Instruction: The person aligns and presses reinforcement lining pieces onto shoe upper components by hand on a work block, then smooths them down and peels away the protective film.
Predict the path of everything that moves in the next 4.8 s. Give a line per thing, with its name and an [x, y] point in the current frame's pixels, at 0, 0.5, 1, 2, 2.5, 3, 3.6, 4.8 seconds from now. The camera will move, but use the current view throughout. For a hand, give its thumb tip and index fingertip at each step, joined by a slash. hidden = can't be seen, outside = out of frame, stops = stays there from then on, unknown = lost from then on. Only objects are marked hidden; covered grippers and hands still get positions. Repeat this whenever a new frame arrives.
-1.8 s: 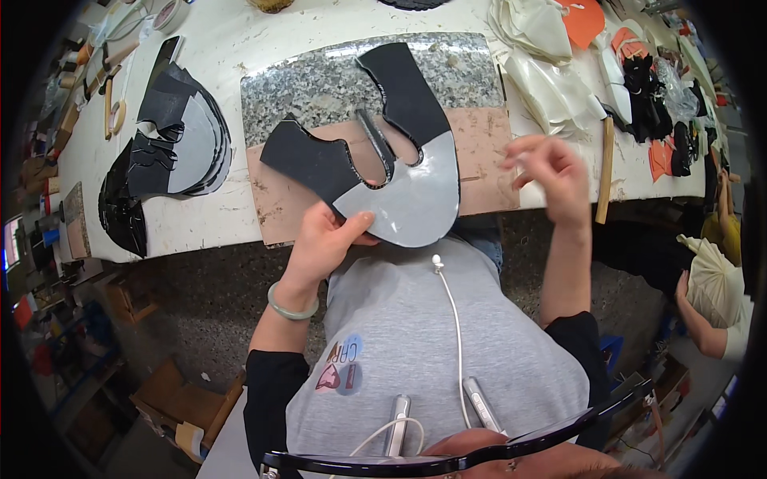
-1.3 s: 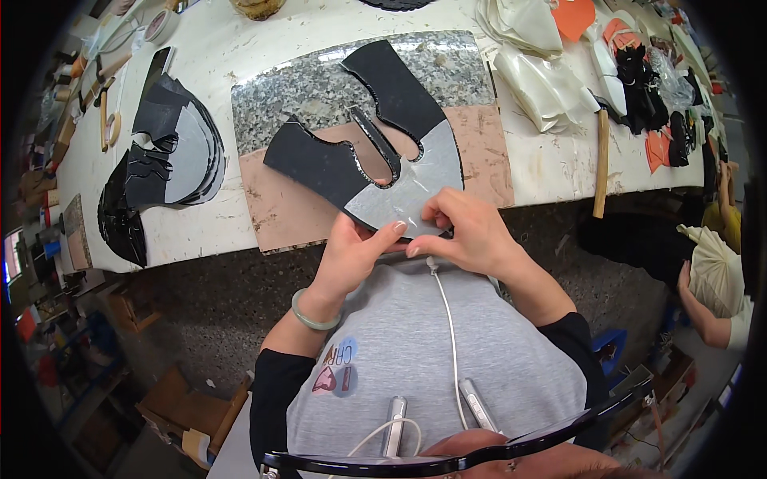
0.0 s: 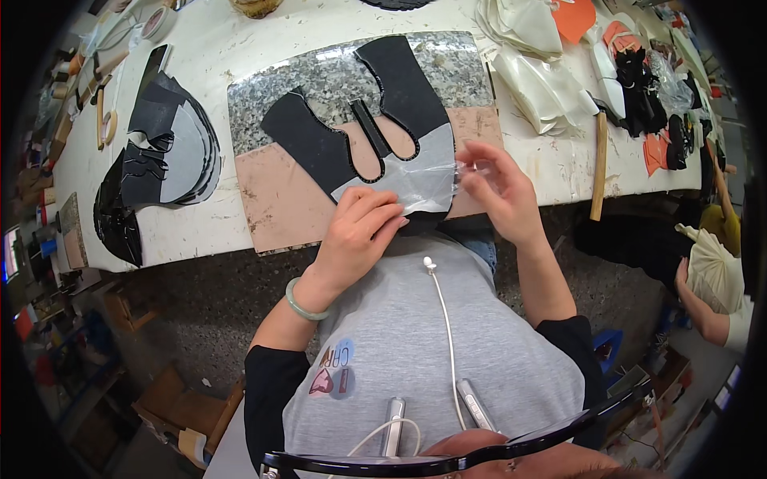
black shoe upper with grey toe lining: [376, 138] [374, 140] [376, 141] [377, 136] [371, 126] [372, 123] [371, 106] [371, 108]
clear protective film: [443, 180] [437, 191] [434, 192] [437, 186] [405, 175] hidden hidden hidden
left hand: [401, 223]/[399, 210] [396, 227]/[393, 220] [404, 237]/[404, 219] [395, 197]/[391, 177] [387, 167]/[380, 149] [382, 160]/[381, 147] [397, 185]/[401, 165] [387, 193]/[385, 185]
right hand: [456, 185]/[459, 164] [436, 220]/[449, 210] [440, 227]/[442, 220] [429, 208]/[443, 168] [402, 179]/[408, 164] [401, 167]/[410, 163] [408, 161]/[415, 135] [406, 189]/[392, 177]

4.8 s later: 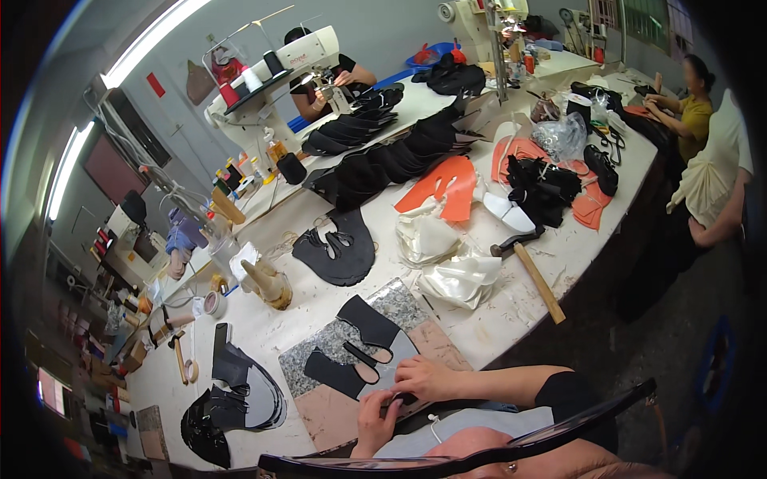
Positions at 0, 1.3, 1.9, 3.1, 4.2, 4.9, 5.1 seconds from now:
black shoe upper with grey toe lining: [363, 356] [369, 363] [369, 363] [370, 364] [374, 365] stops
left hand: [394, 402]/[391, 397] [403, 414]/[400, 399] [417, 406]/[413, 394] [420, 408]/[417, 398] [421, 415]/[418, 406] [424, 424]/[418, 414] [421, 427]/[415, 416]
right hand: [408, 395]/[395, 391] [433, 404]/[416, 399] [437, 395]/[417, 388] [439, 398]/[415, 385] [443, 404]/[429, 403] [445, 402]/[430, 398] [462, 404]/[443, 401]

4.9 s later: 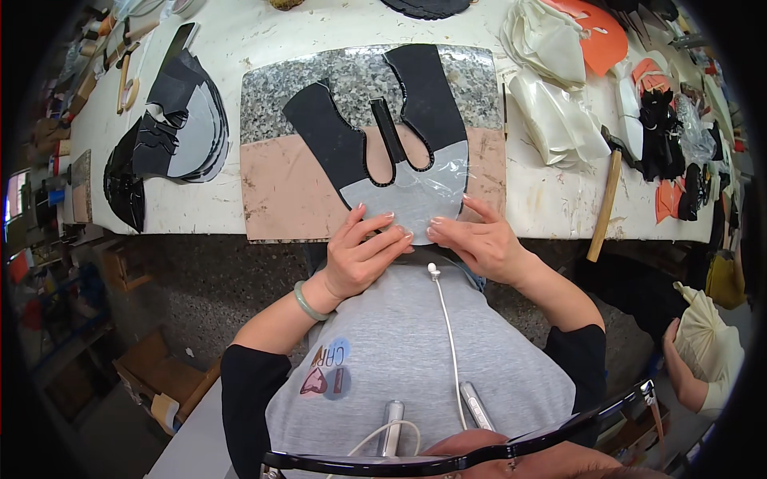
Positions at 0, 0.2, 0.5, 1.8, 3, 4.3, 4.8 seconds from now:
clear protective film: [441, 182] [442, 181] [442, 181] [440, 191] [419, 184] hidden hidden
left hand: [403, 252]/[407, 238] [399, 257]/[403, 240] [432, 273]/[444, 232] [405, 275]/[430, 238] [401, 232]/[416, 211] [418, 148]/[426, 135] [410, 182]/[431, 134]
right hand: [446, 244]/[437, 231] [463, 259]/[449, 244] [479, 216]/[480, 190] [449, 219]/[445, 193] [425, 180]/[423, 165] [429, 190]/[446, 153] [424, 197]/[442, 150]

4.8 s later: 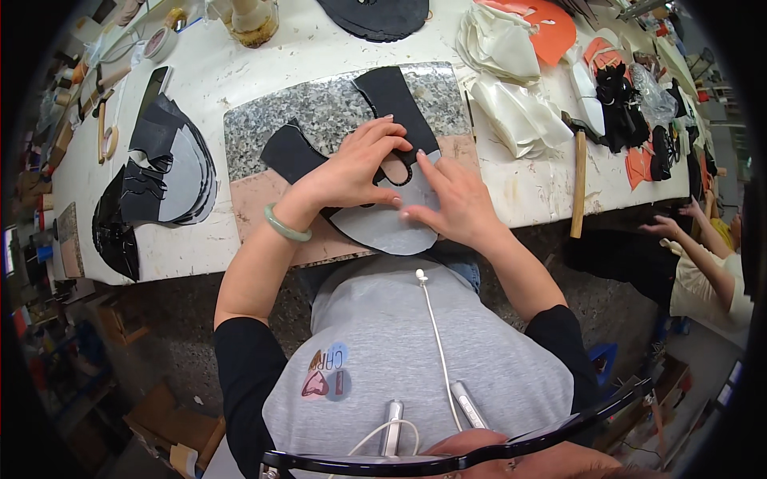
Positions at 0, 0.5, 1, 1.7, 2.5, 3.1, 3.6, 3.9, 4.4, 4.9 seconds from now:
black shoe upper with grey toe lining: [369, 162] [367, 161] [379, 162] [392, 159] [407, 165] [447, 209] [321, 138] [82, 141] [152, 160] [155, 147]
clear protective film: hidden [433, 183] [443, 212] [442, 212] hidden hidden hidden hidden hidden hidden
black shoe upper: [376, 12] [376, 12] [376, 12] [376, 12] [376, 12] [376, 12] [376, 12] [376, 12] [376, 12] outside
left hand: [394, 197]/[407, 150] [404, 183]/[407, 153] [417, 175]/[413, 150] [439, 172]/[437, 166] [439, 208]/[449, 181] [317, 155]/[318, 117] [278, 111]/[292, 90] [61, 154]/[60, 133] [187, 203]/[185, 182] [373, 33]/[375, 14]
right hand: [409, 209]/[419, 162] [442, 178]/[450, 182] [468, 212]/[468, 203] [452, 232]/[440, 216] [485, 279]/[481, 266] [451, 175]/[460, 160] [417, 126]/[421, 129] [477, 186]/[475, 204] [514, 274]/[512, 281] [476, 289]/[480, 280]

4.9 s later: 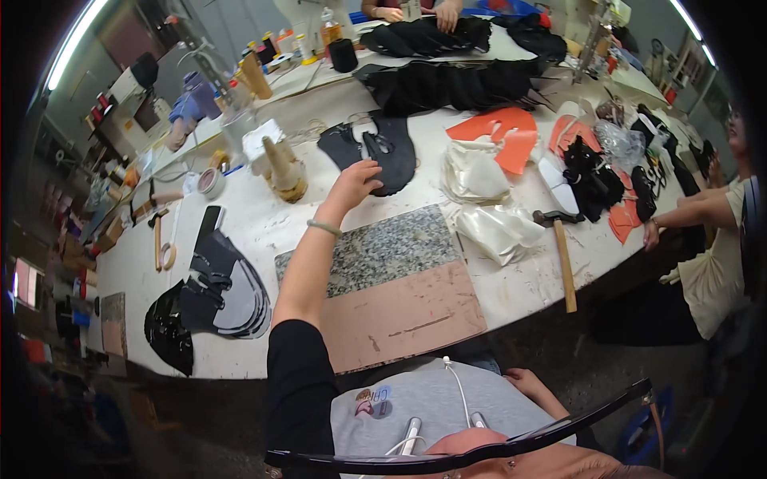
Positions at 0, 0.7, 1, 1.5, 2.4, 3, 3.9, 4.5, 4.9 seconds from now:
black shoe upper: [372, 152] [364, 133] [381, 150] [376, 280] stops
pale translucent lining piece: hidden [498, 230] [495, 230] [406, 287] [390, 321] stops
left hand: [379, 185]/[378, 169] [333, 116]/[337, 108] [337, 169]/[348, 164] [376, 341]/[360, 295] [364, 330]/[337, 301] [364, 329]/[335, 297] [366, 328]/[365, 308] [386, 354]/[381, 326] [391, 346]/[377, 314]
right hand: [503, 383]/[507, 375] [501, 335]/[497, 324] [520, 234]/[525, 224] [456, 275]/[441, 257] [412, 309]/[420, 271] [411, 308]/[419, 270] [433, 291]/[436, 273] [406, 332]/[391, 315] [413, 333]/[398, 316]

